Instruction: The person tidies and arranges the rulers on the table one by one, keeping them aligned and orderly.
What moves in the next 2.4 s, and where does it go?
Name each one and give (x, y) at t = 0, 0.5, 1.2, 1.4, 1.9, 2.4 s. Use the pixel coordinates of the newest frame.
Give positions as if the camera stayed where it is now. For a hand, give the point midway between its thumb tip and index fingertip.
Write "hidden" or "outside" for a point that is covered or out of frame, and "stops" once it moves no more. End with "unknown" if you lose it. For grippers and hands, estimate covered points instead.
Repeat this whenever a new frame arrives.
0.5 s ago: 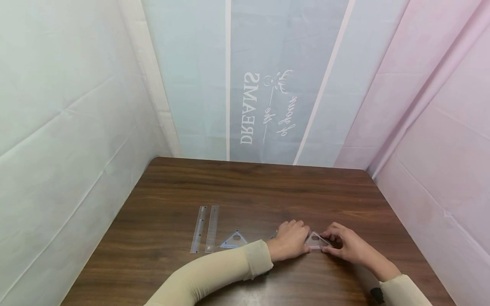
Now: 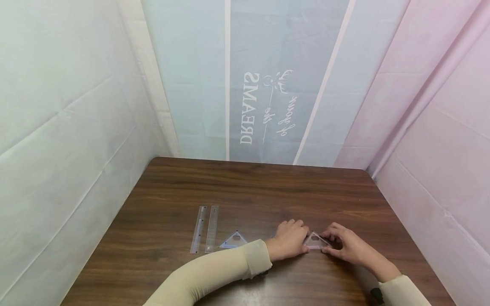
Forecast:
left hand: (313, 247) (313, 247) (313, 246) (312, 245) (297, 227) (272, 209)
right hand: (327, 247) (327, 248) (326, 246) (325, 243) (322, 235) (316, 225)

